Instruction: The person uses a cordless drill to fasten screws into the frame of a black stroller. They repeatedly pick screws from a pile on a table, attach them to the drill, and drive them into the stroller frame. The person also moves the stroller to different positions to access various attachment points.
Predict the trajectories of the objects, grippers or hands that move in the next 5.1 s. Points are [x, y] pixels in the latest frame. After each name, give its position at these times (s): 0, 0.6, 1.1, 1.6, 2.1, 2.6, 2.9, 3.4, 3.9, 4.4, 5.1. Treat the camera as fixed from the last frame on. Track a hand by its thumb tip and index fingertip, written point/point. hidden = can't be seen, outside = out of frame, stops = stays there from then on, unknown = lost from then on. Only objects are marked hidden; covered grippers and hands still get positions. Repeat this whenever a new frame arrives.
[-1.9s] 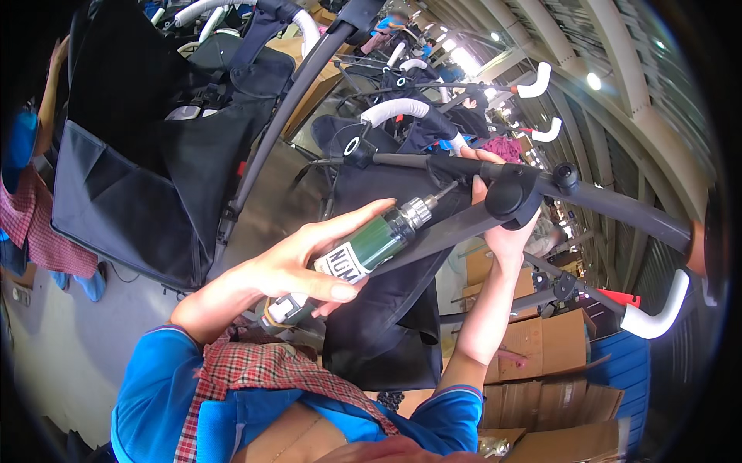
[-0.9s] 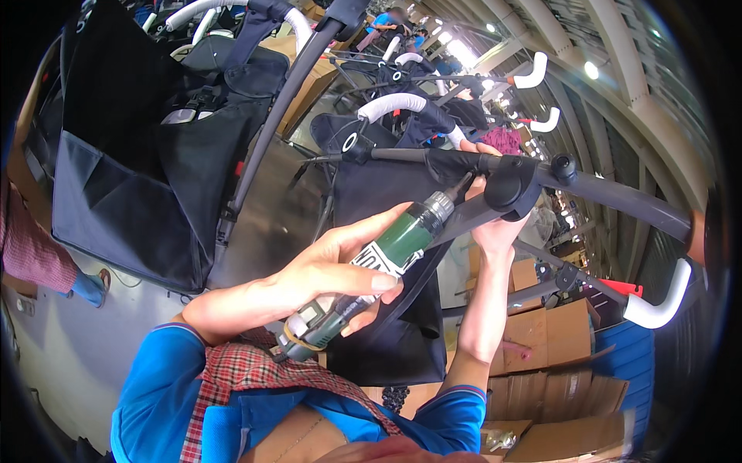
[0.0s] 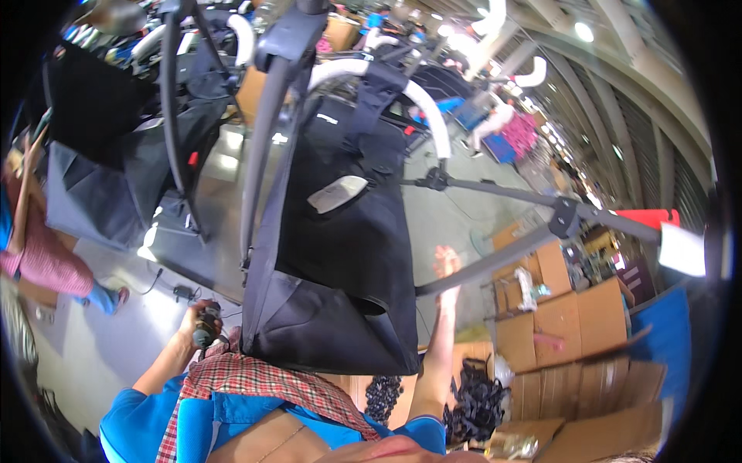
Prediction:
green cordless drill: [206, 326] [222, 342] [209, 331] [252, 301] [267, 292] [269, 290] [260, 299] [250, 335] [359, 396] [395, 421] [398, 428]
black stroller: [345, 214] [251, 174] [136, 151] [106, 137] stops
black stroller: hidden hidden [430, 102] [430, 102] [434, 114] [444, 127] [434, 156] [370, 211] [393, 257] stops
left hand: [205, 297]/[214, 310] [224, 317]/[233, 333] [213, 309]/[221, 317] [259, 285]/[262, 289] [270, 283]/[270, 294] [272, 276]/[276, 286] [271, 286]/[273, 299] [276, 327]/[278, 323] [371, 400]/[372, 389] [408, 431]/[403, 412] [407, 440]/[410, 420]
right hand: [452, 253]/[446, 247] [333, 205]/[320, 203] [202, 185]/[206, 189] [315, 232]/[318, 233] [423, 148]/[415, 155] [406, 171]/[402, 175] [369, 224]/[372, 229] [288, 299]/[302, 291] [425, 444]/[432, 445] [434, 424]/[437, 421] [432, 426]/[431, 422]

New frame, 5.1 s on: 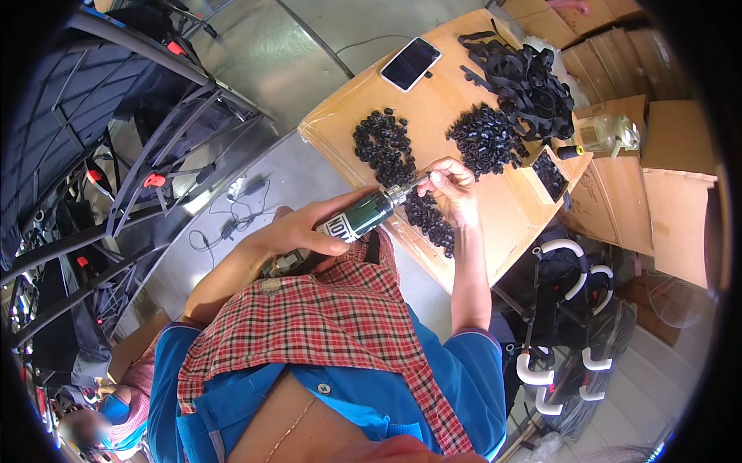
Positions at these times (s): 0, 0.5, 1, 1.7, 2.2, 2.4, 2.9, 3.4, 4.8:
green cordless drill: [339, 229] [343, 237] [335, 237] [192, 246] [137, 291] [142, 284] [141, 263] [134, 210] [134, 178]
black stroller: [99, 127] [99, 127] [99, 127] [99, 127] [150, 27] [156, 10] [160, 9] [158, 11] [141, 15]
screw with black cap: [425, 176] [434, 189] [422, 182] [206, 106] [99, 177] [106, 167] [102, 141] [101, 126] hidden
left hand: [346, 248]/[373, 194] [345, 259]/[376, 207] [333, 255]/[364, 203] [185, 274]/[206, 177] [129, 325]/[135, 222] [132, 318]/[142, 215] [130, 298]/[143, 194] [127, 198]/[118, 173] [126, 172]/[114, 153]
right hand: [433, 175]/[428, 170] [462, 159]/[454, 157] [490, 157]/[495, 156] [240, 102]/[231, 85] [116, 115]/[117, 86] [104, 128]/[106, 106] [109, 120]/[135, 114] [119, 107]/[118, 104] [111, 105]/[117, 105]

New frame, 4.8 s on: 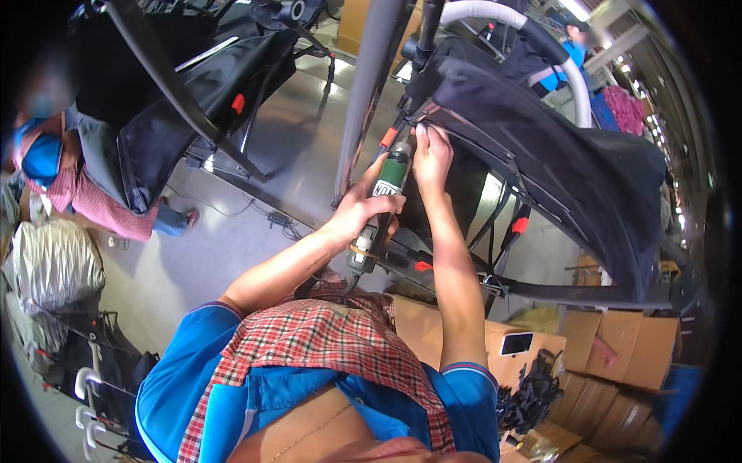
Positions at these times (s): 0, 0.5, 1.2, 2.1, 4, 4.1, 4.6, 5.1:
green cordless drill: [383, 199] [366, 271] [409, 353] [414, 371] [329, 229] [324, 219] [347, 212] [384, 202]
black stroller: [510, 156] [417, 120] [417, 120] [417, 120] [417, 120] [417, 120] [422, 109] [422, 114]
screw with black cap: hidden hidden [450, 397] [449, 383] [417, 201] [408, 183] [422, 164] [455, 158]
left hand: [397, 203]/[387, 156] [383, 311]/[412, 284] [409, 371]/[427, 351] [409, 392]/[436, 371] [317, 238]/[376, 214] [310, 223]/[369, 200] [341, 220]/[377, 184] [398, 217]/[408, 173]
right hand: [420, 129]/[416, 130] [472, 315]/[479, 310] [451, 395]/[449, 400] [454, 385]/[446, 379] [518, 230]/[504, 217] [519, 211]/[493, 197] [483, 163]/[479, 155] [462, 155]/[468, 146]

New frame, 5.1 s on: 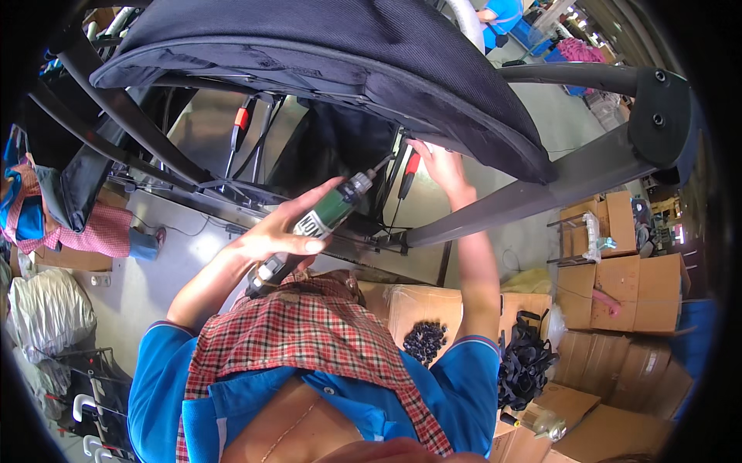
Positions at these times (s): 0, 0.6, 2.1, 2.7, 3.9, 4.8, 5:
green cordless drill: [308, 229] [345, 209] [355, 207] [364, 211] [231, 149] [209, 181] [232, 217]
black stroller: [348, 104] [348, 105] [348, 107] [353, 105] [372, 120] [345, 181] [310, 183]
screw with black cap: [392, 156] [405, 144] [403, 140] hidden hidden hidden hidden
left hand: [322, 251]/[338, 182] [373, 225]/[367, 168] [381, 222]/[371, 168] [382, 217]/[381, 171] [249, 120]/[254, 134] [241, 149]/[251, 144] [196, 223]/[209, 235]
right hand: [408, 142]/[415, 130] [401, 137]/[411, 125] [418, 146]/[420, 136] [419, 142]/[420, 135] [435, 160]/[425, 163] [458, 198]/[449, 199] [499, 322]/[491, 317]

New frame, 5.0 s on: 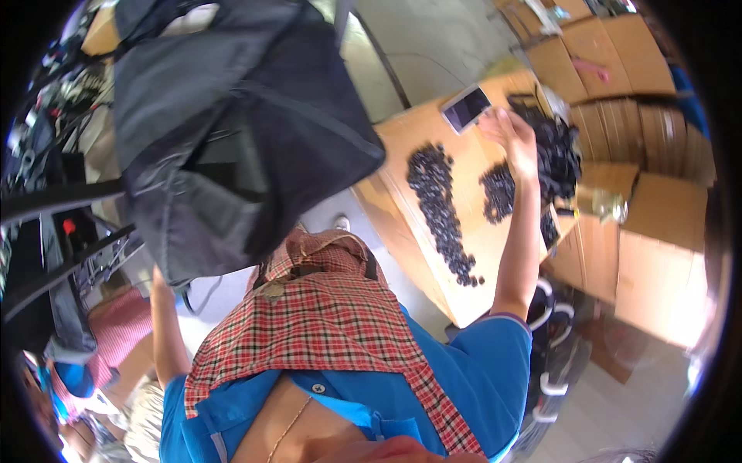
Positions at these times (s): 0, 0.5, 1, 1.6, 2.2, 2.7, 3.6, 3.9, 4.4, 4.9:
green cordless drill: [178, 201] [313, 230] [381, 268] [397, 269] [390, 265] [389, 263] [182, 322] [120, 316] [87, 288] [71, 267]
black stroller: [226, 116] [213, 84] [213, 84] [213, 84] [213, 84] [213, 84] [213, 84] [213, 84] [235, 52] [18, 202]
screw with black cap: hidden [480, 214] [457, 215] [462, 221] [465, 220] [465, 216] [166, 207] [76, 250] [60, 201] [35, 176]
left hand: [163, 233]/[181, 232] [333, 239]/[328, 201] [400, 295]/[407, 230] [415, 296]/[420, 233] [409, 291]/[414, 228] [406, 290]/[413, 224] [196, 378]/[190, 233] [130, 360]/[117, 250] [93, 330]/[84, 231] [74, 305]/[66, 203]
right hand: [493, 111]/[484, 112] [480, 216]/[482, 214] [469, 215]/[467, 213] [469, 218]/[462, 218] [501, 201]/[502, 199] [502, 187]/[506, 186] [220, 191]/[154, 167] [87, 265]/[48, 253] [301, 20]/outside unknown

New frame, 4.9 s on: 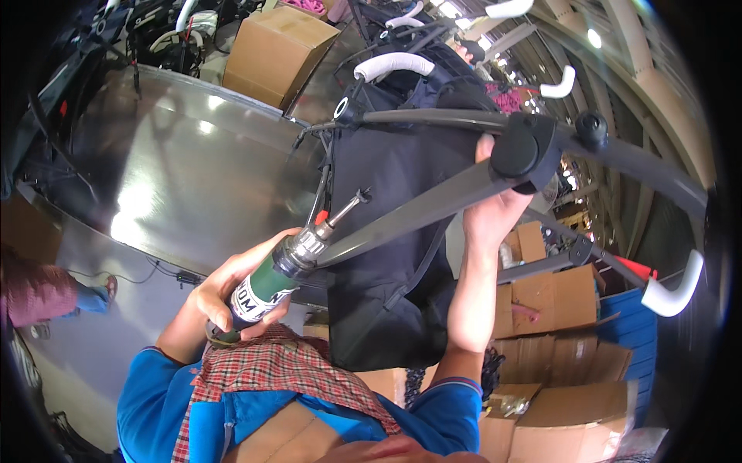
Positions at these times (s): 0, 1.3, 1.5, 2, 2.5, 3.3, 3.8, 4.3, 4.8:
green cordless drill: [260, 292] [357, 242] [365, 252] [332, 243] [237, 347] [244, 331] [286, 286] [293, 280] [275, 304]
black stroller: [394, 214] [403, 206] [395, 206] [421, 227] [378, 222] [111, 109] stops
black stroller: hidden hidden hidden hidden hidden [456, 95] [456, 95] [447, 101] [444, 194]
screw with black cap: [364, 196] [479, 144] [479, 140] hidden hidden hidden hidden hidden hidden
left hand: [226, 332]/[305, 232] [372, 295]/[398, 177] [386, 295]/[407, 182] [291, 237]/[364, 198] [224, 320]/[238, 332] [239, 308]/[255, 320] [291, 274]/[289, 277] [295, 271]/[298, 284] [285, 291]/[286, 296]
right hand: [484, 153]/[495, 132] [483, 143]/[492, 114] [483, 144]/[491, 112] [491, 178]/[508, 146] [429, 240]/[422, 234] [266, 205]/[260, 193] [369, 170]/[367, 174] [412, 129]/[407, 135] [370, 259]/[372, 257]

